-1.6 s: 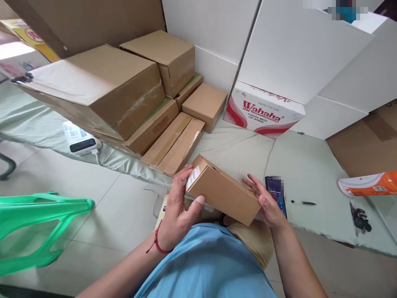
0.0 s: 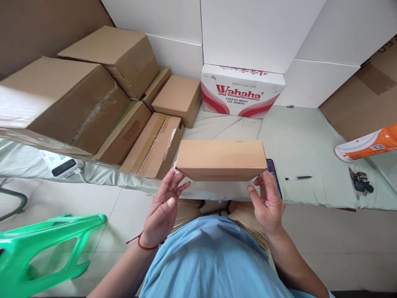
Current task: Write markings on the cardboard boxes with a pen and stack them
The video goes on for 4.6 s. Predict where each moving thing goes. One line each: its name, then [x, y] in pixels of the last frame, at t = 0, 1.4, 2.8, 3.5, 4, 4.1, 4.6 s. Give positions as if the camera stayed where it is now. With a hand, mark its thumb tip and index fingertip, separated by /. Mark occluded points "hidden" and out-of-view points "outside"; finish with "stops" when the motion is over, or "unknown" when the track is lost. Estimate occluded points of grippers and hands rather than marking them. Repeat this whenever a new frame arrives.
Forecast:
small square cardboard box with printed text: [221, 160] [220, 167] [215, 171] [215, 171] [219, 169] [219, 169] [219, 166]
black and white marker pen: [298, 178] [298, 178] [296, 180] [315, 178] [226, 156] [213, 157] [217, 159]
left hand: [172, 196]/[175, 171] [177, 188]/[193, 180] [180, 188]/[179, 179] [192, 165]/[192, 157] [194, 173]/[190, 165] [194, 171]/[193, 168] [196, 172]/[194, 182]

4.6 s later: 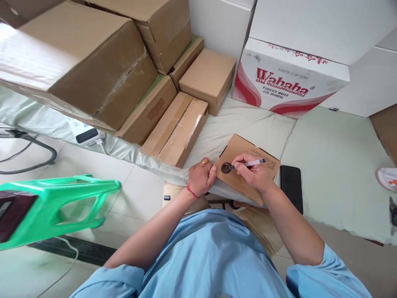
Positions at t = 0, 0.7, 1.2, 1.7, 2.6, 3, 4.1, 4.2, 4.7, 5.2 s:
black and white marker pen: [249, 163] [247, 164] [245, 164] [248, 161] [252, 161] [252, 162] [248, 164] [248, 164] [246, 166] [291, 164]
right hand: [234, 164]/[232, 168] [232, 165]/[231, 169] [231, 164]/[230, 169] [233, 161]/[232, 165] [240, 160]/[239, 165] [240, 161]/[241, 167] [233, 162]/[232, 167] [233, 162]/[232, 168] [232, 167]/[233, 172] [277, 153]/[273, 146]

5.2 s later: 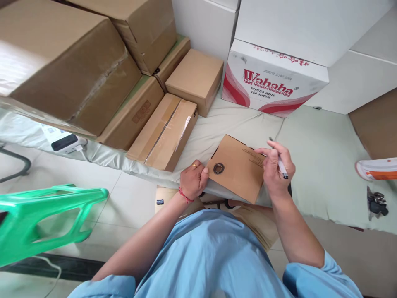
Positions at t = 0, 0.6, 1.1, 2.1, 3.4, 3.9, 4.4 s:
small square cardboard box with printed text: [237, 168] [232, 176] [238, 173] [244, 171] [236, 164] [236, 164] [245, 171]
black and white marker pen: [280, 161] [278, 197] [309, 187] stops
black smartphone: [282, 184] [282, 184] [282, 184] [281, 183] [258, 170] [279, 185] [281, 186]
left hand: [207, 167]/[203, 178] [206, 185]/[201, 170] [221, 187]/[214, 161] [228, 197]/[240, 186] [229, 196]/[239, 187] [221, 201]/[224, 189] [218, 184]/[217, 172]
right hand: [267, 152]/[263, 145] [271, 187]/[265, 179] [314, 194]/[313, 177] [270, 188]/[288, 187] [243, 180]/[270, 172] [269, 189]/[288, 187] [259, 192]/[255, 181]

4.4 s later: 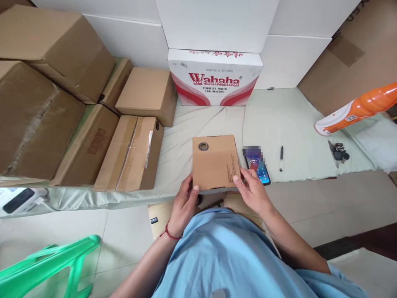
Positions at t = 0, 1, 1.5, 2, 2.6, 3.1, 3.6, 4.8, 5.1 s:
small square cardboard box with printed text: [216, 163] [297, 113] [297, 100] stops
long flat taped cardboard box: [130, 153] [130, 153] [130, 153] [130, 153] [130, 153] [130, 153] [136, 153] [202, 169] [205, 170]
left hand: [196, 184]/[196, 174] [190, 202]/[189, 211] [183, 201]/[180, 206] [152, 194]/[186, 180] [177, 191]/[174, 201] [142, 175]/[111, 174] [151, 178]/[123, 162] [202, 219]/[210, 205] [211, 233]/[219, 208]
right hand: [234, 177]/[233, 170] [315, 115]/[314, 114] [283, 114]/[283, 111] [277, 138]/[274, 136] [294, 159]/[293, 158] [301, 162]/[300, 160] [300, 163]/[299, 162] [224, 184]/[220, 179] [228, 197]/[234, 173]

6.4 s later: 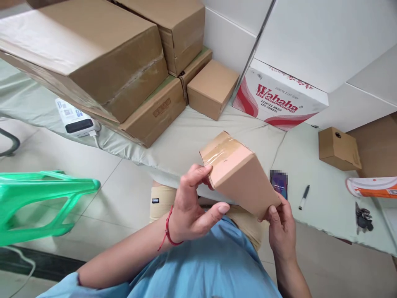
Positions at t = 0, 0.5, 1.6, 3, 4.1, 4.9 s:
long flat taped cardboard box: [239, 175] [238, 174] [234, 171] [239, 185] [232, 184] [236, 177]
left hand: [224, 205]/[211, 167] [206, 165]/[199, 156] [193, 166]/[194, 152] [211, 157]/[206, 153] unknown
right hand: [269, 205]/[271, 193] [269, 213]/[279, 193] [258, 209]/[275, 184] [287, 187]/[273, 178] [273, 201]/[258, 196] [278, 209]/[272, 214]

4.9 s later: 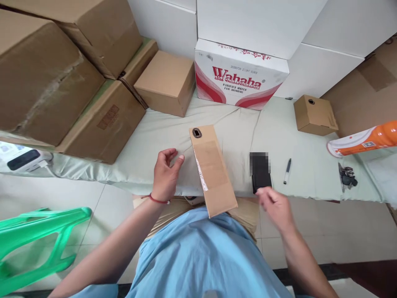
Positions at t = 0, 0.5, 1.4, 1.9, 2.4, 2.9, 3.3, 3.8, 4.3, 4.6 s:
black and white marker pen: [287, 171] [283, 169] [237, 132] [216, 128] [213, 129] [210, 130] [211, 130] [213, 130] stops
long flat taped cardboard box: [213, 171] [214, 167] [215, 169] [218, 173] stops
left hand: [185, 156]/[176, 151] [220, 193]/[229, 182] [213, 198]/[228, 183] [214, 200]/[228, 185] stops
right hand: [259, 191]/[257, 197] [288, 170]/[282, 167] [217, 128]/[220, 127] [206, 127]/[205, 133] [203, 128]/[202, 133] [199, 129]/[198, 135] [200, 131]/[199, 137] [201, 132]/[203, 139] [205, 130]/[208, 139] [208, 129]/[210, 137]

